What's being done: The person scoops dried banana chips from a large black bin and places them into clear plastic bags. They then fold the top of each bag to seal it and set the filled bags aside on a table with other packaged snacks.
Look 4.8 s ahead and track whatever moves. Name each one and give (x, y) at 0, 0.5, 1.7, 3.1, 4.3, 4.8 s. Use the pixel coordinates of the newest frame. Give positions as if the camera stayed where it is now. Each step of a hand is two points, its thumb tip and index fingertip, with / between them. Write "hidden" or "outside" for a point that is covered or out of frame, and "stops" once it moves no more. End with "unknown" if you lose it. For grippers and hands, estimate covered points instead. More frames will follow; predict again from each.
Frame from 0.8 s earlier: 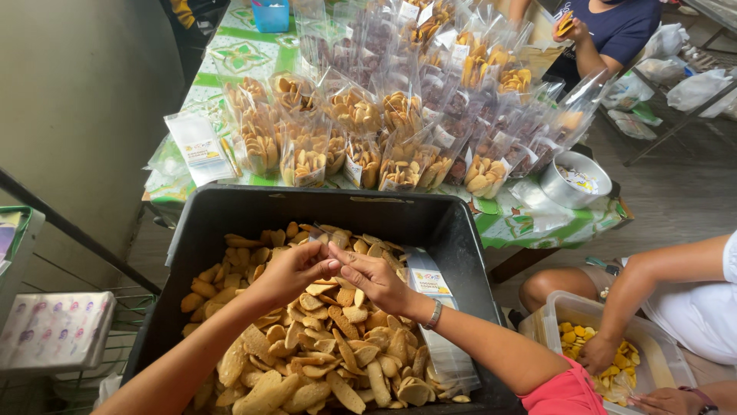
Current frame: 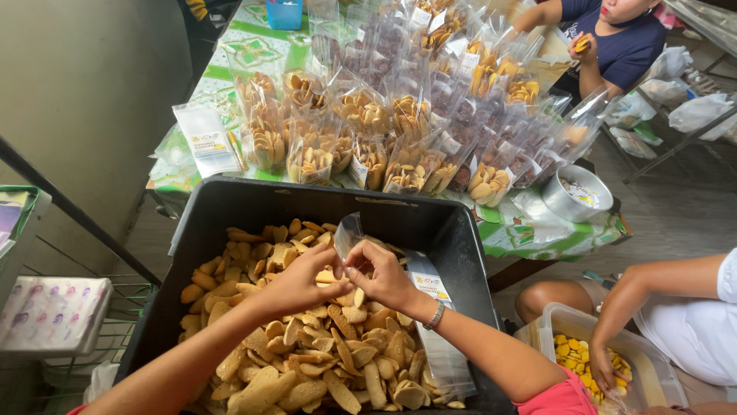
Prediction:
clear plastic bag with label: (349, 237) (352, 237) (326, 267) (300, 291) (286, 311) (290, 312)
left hand: (344, 285)/(333, 277) (330, 268)/(330, 255) (345, 276)/(357, 251) (353, 300)/(361, 275) (354, 298)/(355, 289) (355, 297)/(359, 289)
right hand: (345, 270)/(348, 263) (350, 268)/(348, 262) (310, 353)/(283, 315) (372, 232)/(342, 234) (346, 278)/(320, 255) (341, 260)/(320, 260)

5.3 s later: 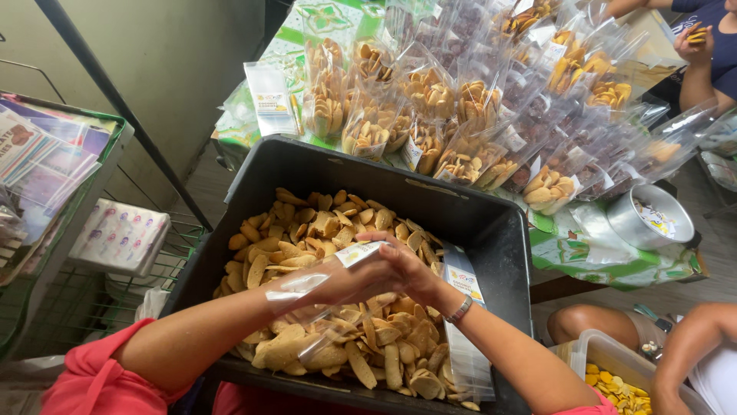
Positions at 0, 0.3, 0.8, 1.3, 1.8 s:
clear plastic bag with label: (327, 280) (338, 254) (408, 198) (412, 192) (410, 191)
left hand: (391, 280)/(401, 280) (385, 273)/(391, 273) (320, 237)/(316, 224) (313, 278)/(316, 260) (350, 254)/(349, 240)
right hand: (382, 249)/(360, 239) (399, 225)/(375, 224) (473, 185)/(451, 188) stops

